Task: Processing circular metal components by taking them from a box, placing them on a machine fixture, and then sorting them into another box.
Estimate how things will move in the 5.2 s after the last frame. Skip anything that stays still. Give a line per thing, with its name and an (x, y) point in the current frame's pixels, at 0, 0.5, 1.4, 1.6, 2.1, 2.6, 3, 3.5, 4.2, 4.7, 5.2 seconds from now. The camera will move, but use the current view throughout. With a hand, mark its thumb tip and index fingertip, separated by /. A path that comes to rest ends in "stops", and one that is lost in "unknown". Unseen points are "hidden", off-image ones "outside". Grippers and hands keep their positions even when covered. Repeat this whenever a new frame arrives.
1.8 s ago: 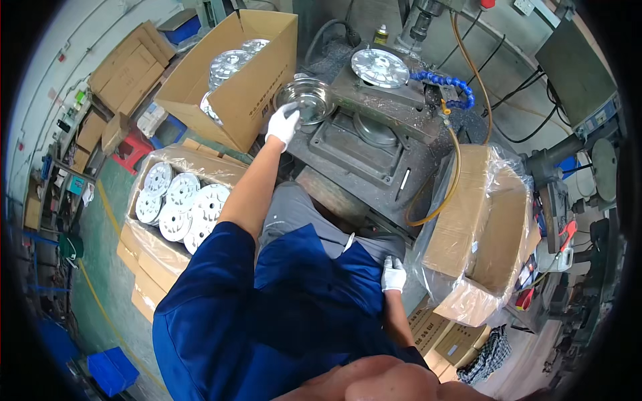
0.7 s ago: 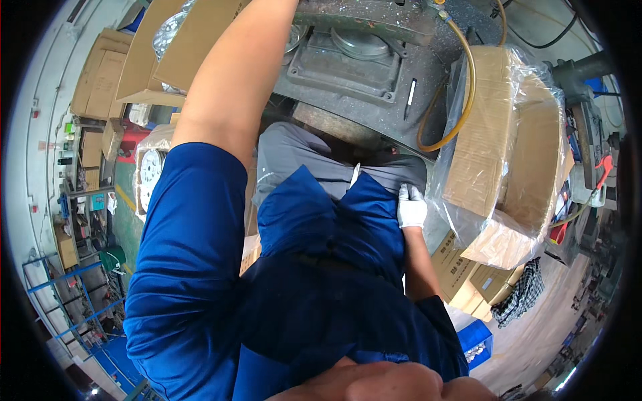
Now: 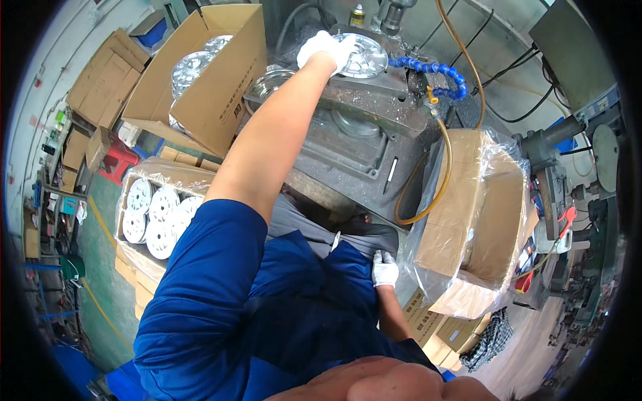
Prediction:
round perforated metal disc: (359, 56) (360, 57) (355, 56) (338, 50) (319, 41) (320, 42) (342, 51) (354, 55) (358, 53) (361, 51) (240, 123)
left hand: (356, 39)/(324, 45) (357, 39)/(324, 44) (351, 41)/(325, 47) (344, 35)/(316, 38) (314, 26)/(302, 33) (314, 26)/(300, 33) (330, 31)/(314, 37) (335, 36)/(322, 42) unknown

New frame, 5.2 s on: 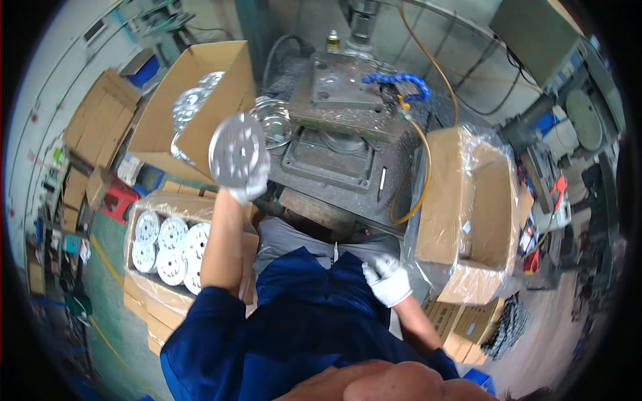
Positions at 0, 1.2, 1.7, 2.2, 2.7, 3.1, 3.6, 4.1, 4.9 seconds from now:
round perforated metal disc: (238, 151) (372, 228) (346, 244) (345, 246) (353, 253) (384, 238) (500, 190) (442, 177) (452, 182)
left hand: (253, 147)/(254, 139) (325, 191)/(330, 191) (353, 176)/(348, 163) (337, 182)/(333, 164) (317, 164)/(315, 150) (293, 187)/(290, 175) (268, 218)/(267, 214) (280, 248)/(276, 244) (305, 252)/(300, 246)
right hand: (366, 266)/(369, 255) (399, 223)/(396, 227) (366, 237)/(366, 238) (366, 234)/(367, 239) (376, 241)/(376, 242) (412, 228)/(410, 228) (507, 189)/(510, 190) (455, 177)/(456, 182) (437, 224)/(453, 214)

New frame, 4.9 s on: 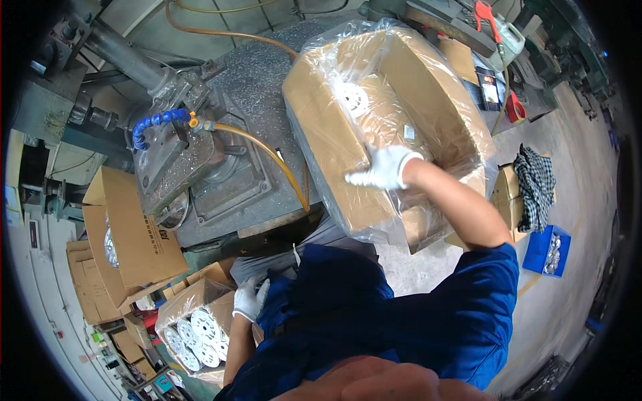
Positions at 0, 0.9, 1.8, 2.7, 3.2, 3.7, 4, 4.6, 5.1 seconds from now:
red air blow gun: (485, 17) (485, 17) (485, 17) (480, 14) (550, 99) (468, 130) (473, 169) (487, 172) (482, 146)
plastic-lined cardboard box: (386, 130) (392, 144) stops
left hand: (267, 283)/(262, 278) (271, 285)/(267, 278) (257, 290)/(253, 285) (238, 321)/(236, 321) (240, 308)/(236, 308) (246, 293)/(241, 289) (250, 303)/(246, 300) (253, 292)/(248, 287) (254, 295)/(250, 290)
right hand: (350, 179)/(372, 142) (348, 214)/(372, 192) (373, 177)/(393, 179) (487, 21)/(494, 24) (543, 106)/(539, 99) (470, 143)/(478, 136) (477, 179)/(483, 166) (486, 179)/(491, 172) (484, 150)/(492, 143)

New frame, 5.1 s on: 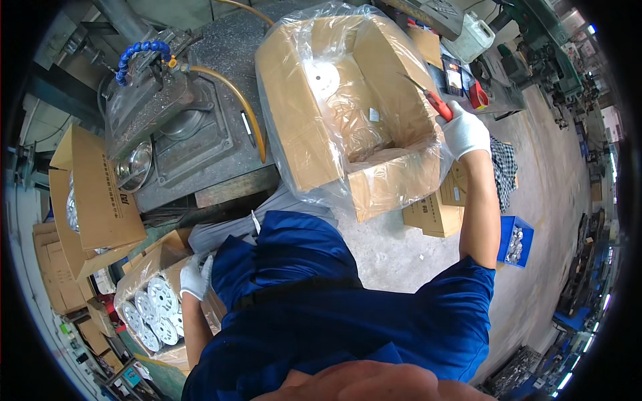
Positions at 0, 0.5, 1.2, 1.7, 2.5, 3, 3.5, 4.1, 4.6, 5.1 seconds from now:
round perforated metal disc: (320, 78) (320, 78) (320, 78) (320, 78) (318, 89) (315, 82) (312, 63) (321, 74) stops
red air blow gun: (439, 105) (435, 119) (493, 34) (458, 5) (453, 5) stops
plastic-lined cardboard box: (350, 110) (350, 110) (350, 110) (350, 110) (350, 110) (350, 104) (355, 103) (349, 92) (353, 97) (361, 102)
left hand: (211, 259)/(206, 255) (215, 260)/(211, 256) (215, 261)/(210, 258) (210, 277)/(206, 274) (217, 261)/(211, 259) (326, 187)/(314, 140) (336, 167)/(310, 121) (327, 151)/(288, 120) (304, 119)/(293, 124) (307, 128)/(310, 139)
right hand: (442, 113)/(450, 109) (436, 130)/(444, 124) (478, 31)/(481, 35) (450, 7)/(460, 14) (325, 85)/(332, 90) (320, 74)/(329, 81) (308, 52)/(313, 55) (246, 66)/(239, 57) (251, 70)/(246, 67) (278, 46)/(280, 43)

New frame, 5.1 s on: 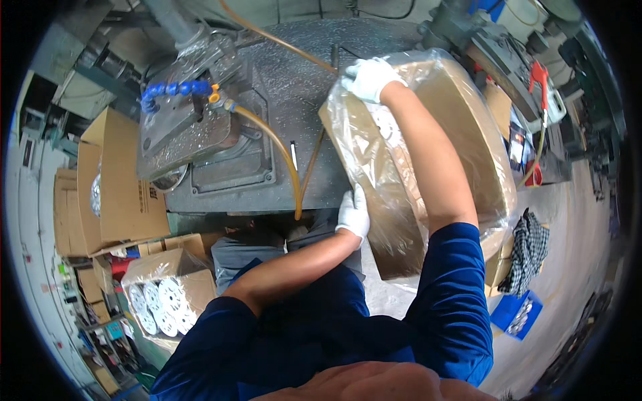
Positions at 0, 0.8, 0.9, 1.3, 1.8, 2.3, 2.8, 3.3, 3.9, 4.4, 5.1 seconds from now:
round perforated metal disc: (137, 299) (137, 299) (137, 299) (137, 299) (137, 299) (137, 299) (137, 299) (137, 299) (137, 299) (140, 295) (123, 313)
plastic-lined cardboard box: (419, 163) (433, 165) (434, 170) (422, 180) (431, 189) (423, 169) stops
left hand: (357, 184)/(357, 190) (371, 199)/(372, 205) (366, 196)/(369, 203) (348, 189)/(344, 190) (342, 187)/(344, 190) (314, 253)/(318, 256) (203, 287)/(209, 280) (155, 301)/(152, 297) (164, 305)/(159, 308) (150, 288)/(135, 295) (117, 330)/(125, 326)
right hand: (345, 83)/(348, 76) (344, 105)/(356, 96) (341, 104)/(350, 92) (386, 164)/(411, 138) (399, 257)/(419, 237) (400, 247)/(427, 224) (362, 230)/(367, 233) (276, 248)/(265, 223) (234, 248)/(220, 236) (282, 262)/(276, 251) (280, 261)/(276, 251)

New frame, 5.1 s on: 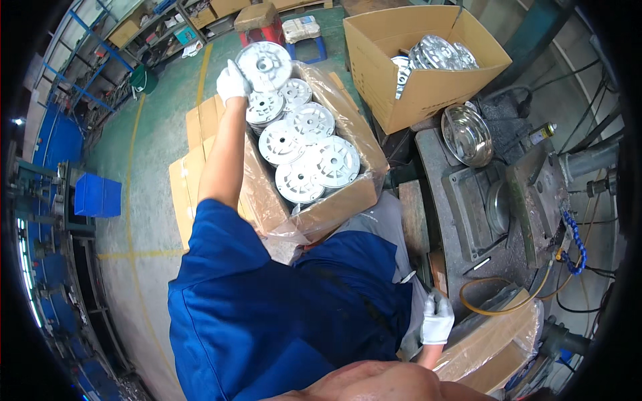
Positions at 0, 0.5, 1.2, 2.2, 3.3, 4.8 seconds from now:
round perforated metal disc: (263, 68) (451, 223) (541, 173) stops
left hand: (234, 59)/(240, 71) (449, 193)/(442, 173) (552, 169)/(540, 138) (553, 171)/(539, 143) (554, 172)/(538, 144) (550, 168)/(535, 138)
right hand: (431, 297)/(436, 290) (456, 236)/(460, 223) (411, 308)/(405, 303) (485, 316)/(497, 311) (568, 224)/(576, 237) (405, 310)/(397, 316)

